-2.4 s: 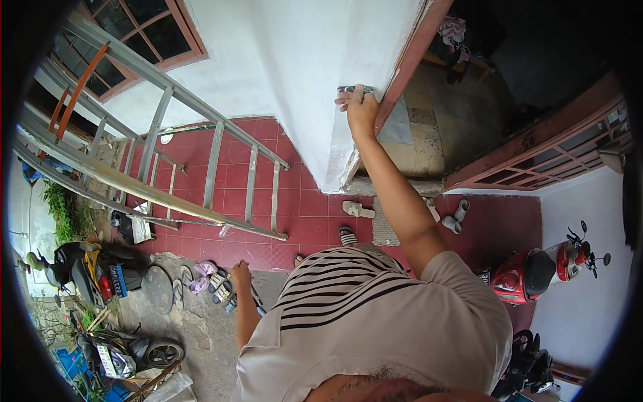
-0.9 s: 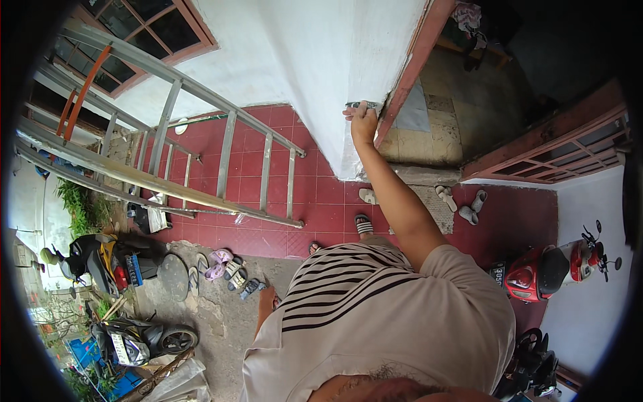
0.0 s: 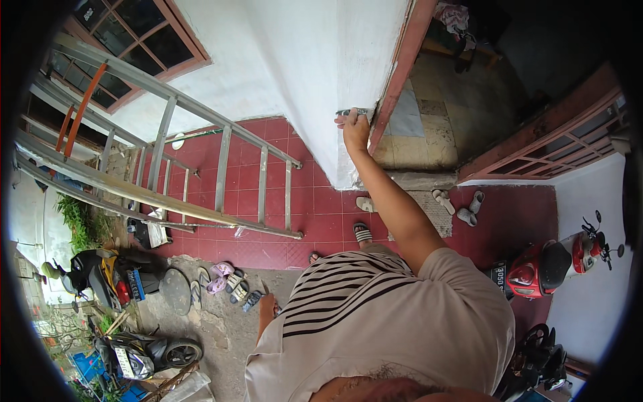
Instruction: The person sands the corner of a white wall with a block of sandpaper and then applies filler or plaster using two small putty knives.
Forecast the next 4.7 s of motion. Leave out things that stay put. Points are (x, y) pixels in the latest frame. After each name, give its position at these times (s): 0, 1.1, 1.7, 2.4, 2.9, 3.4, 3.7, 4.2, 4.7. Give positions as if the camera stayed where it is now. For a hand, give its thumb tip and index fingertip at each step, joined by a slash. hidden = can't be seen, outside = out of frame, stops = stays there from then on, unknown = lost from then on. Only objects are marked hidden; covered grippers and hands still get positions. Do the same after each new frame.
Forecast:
folded gray sandpaper: (352, 112) (370, 60) (353, 42) (341, 98) (341, 111) (341, 83) (348, 109) (354, 49) (357, 47)
black-handled putty knife: (266, 292) (270, 285) (269, 289) (265, 301) (263, 305) (264, 297) (266, 284) (270, 276) (269, 273)
left hand: (271, 293)/(274, 296) (273, 285)/(274, 288) (275, 288)/(276, 292) (272, 299)/(273, 302) (271, 306)/(273, 310) (270, 295)/(270, 299) (273, 283)/(272, 287) (277, 278)/(277, 282) (274, 275)/(276, 279)
right hand: (354, 103)/(345, 111) (372, 53)/(360, 63) (358, 35)/(338, 50) (343, 93)/(335, 105) (343, 108)/(335, 119) (344, 75)/(332, 90) (349, 100)/(339, 111) (353, 44)/(343, 58) outside

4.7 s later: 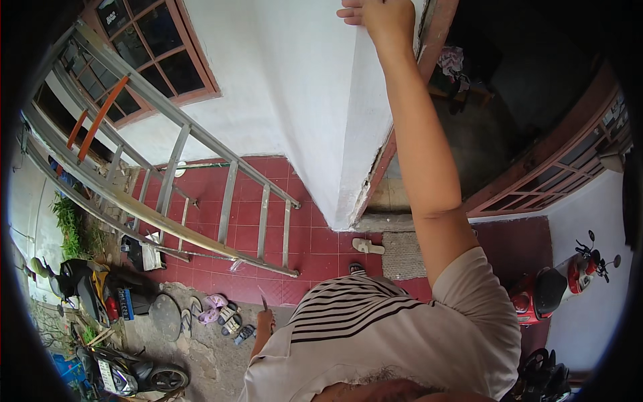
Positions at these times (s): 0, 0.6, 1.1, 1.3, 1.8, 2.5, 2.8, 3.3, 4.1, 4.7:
folded gray sandpaper: (365, 94) (369, 91) (368, 119) (380, 76) (378, 87) (372, 128) (373, 114) (374, 173) (412, 282) (435, 308)
black-handled putty knife: (265, 306) (267, 320) (271, 312) (268, 319) (269, 318) (272, 317) (271, 319) (272, 324) (300, 381) (300, 389)
left hand: (270, 308)/(272, 312) (271, 318)/(273, 323) (278, 313)/(275, 316) (277, 320)/(274, 322) (275, 319)/(277, 322) (276, 319)/(279, 323) (274, 321)/(279, 324) (274, 325)/(279, 329) (301, 382)/(306, 384) (304, 391)/(307, 394)
right hand: outside (373, 83)/(358, 95) (367, 112)/(356, 121) (384, 70)/(368, 79) (380, 80)/(367, 89) (373, 120)/(360, 127) (374, 107)/(360, 117) (377, 165)/(369, 171) (413, 275)/(407, 281) (435, 301)/(427, 309)

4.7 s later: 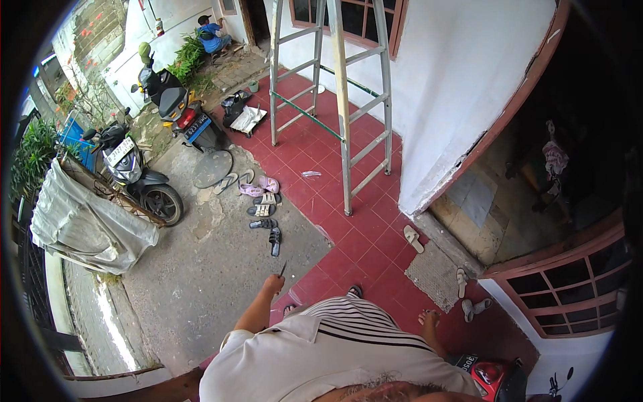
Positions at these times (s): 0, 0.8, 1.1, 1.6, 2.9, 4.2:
folded gray sandpaper: (430, 314) (396, 339) (392, 338) (387, 332) (391, 335) (403, 314)
black-handled putty knife: (281, 272) (235, 320) (237, 298) (234, 316) (247, 299) (270, 262)
left hand: (283, 276)/(281, 282) (236, 322)/(237, 329) (239, 301)/(240, 306) (236, 318)/(237, 324) (248, 303)/(249, 307) (273, 266)/(271, 270)
right hand: (435, 306)/(424, 308) (400, 332)/(393, 335) (396, 331)/(389, 335) (392, 326)/(385, 330) (395, 328)/(389, 333) (407, 309)/(400, 312)

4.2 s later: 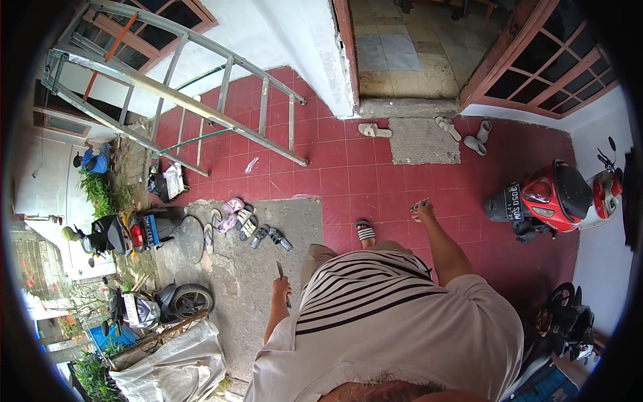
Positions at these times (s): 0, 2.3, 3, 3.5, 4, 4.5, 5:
folded gray sandpaper: (420, 205) (351, 97) (316, 4) (322, 33) (324, 18) (326, 22) (329, 29)
black-handled putty knife: (281, 273) (251, 154) (239, 110) (227, 117) (231, 114) stops
left hand: (287, 273)/(288, 277) (253, 155)/(252, 163) (244, 109)/(245, 115) (232, 117)/(232, 123) (235, 113)/(235, 119) stops
right hand: (419, 198)/(416, 206) (348, 87)/(343, 94) (316, 2)/(318, 11) (325, 29)/(323, 35) (326, 15)/(325, 23) (327, 17)/(328, 24) (329, 21)/(330, 28)

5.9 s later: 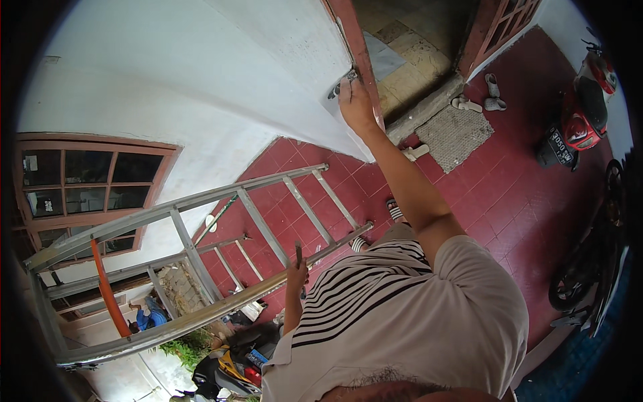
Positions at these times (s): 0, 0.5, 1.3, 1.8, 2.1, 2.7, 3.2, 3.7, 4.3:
folded gray sandpaper: (343, 84) (356, 97) (308, 44) (333, 61) (288, 13) (321, 63) (323, 173) (325, 186) (317, 193)
black-handled putty knife: (298, 256) (299, 252) (301, 247) (301, 247) (303, 241) (303, 236) (299, 212) (302, 200) (296, 205)
left hand: (304, 255)/(307, 260) (305, 253)/(307, 256) (306, 246)/(308, 253) (306, 246)/(308, 253) (309, 240)/(310, 247) (310, 234)/(314, 238) (309, 206)/(319, 207) (316, 190)/(319, 192) (311, 197)/(314, 200)
right hand: (347, 81)/(347, 89) (354, 90)/(356, 95) (309, 35)/(312, 49) (332, 46)/(336, 56) (290, 8)/(300, 20) (322, 59)/(328, 67) (325, 160)/(328, 171) (325, 183)/(327, 188) (320, 190)/(322, 195)

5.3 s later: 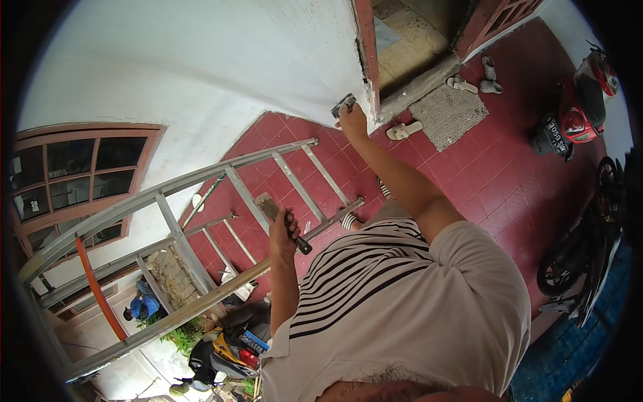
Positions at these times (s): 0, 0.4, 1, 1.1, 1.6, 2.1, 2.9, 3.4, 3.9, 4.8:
folded gray sandpaper: (344, 106) (352, 105) (353, 102) (347, 101) (331, 178) (334, 258) (360, 290) (369, 287) (373, 275) (381, 262)
black-handled putty knife: (274, 214) (278, 221) (285, 228) (288, 232) (301, 224) (318, 275) (348, 308) (355, 303) (355, 293) (358, 283)
left hand: (282, 205)/(290, 207) (285, 213)/(293, 214) (294, 219)/(302, 221) (296, 222)/(304, 224) (310, 212)/(320, 215) (328, 262)/(335, 269) (356, 295)/(363, 301) (361, 292)/(367, 298) (363, 282)/(368, 283) (366, 271)/(372, 274)
right hand: (342, 104)/(344, 110) (351, 99)/(352, 102) (350, 95)/(349, 98) (348, 98)/(346, 102) (334, 173)/(333, 175) (335, 260)/(336, 250) (356, 289)/(363, 280) (361, 282)/(363, 275) (369, 268)/(367, 261) (369, 252)/(374, 247)

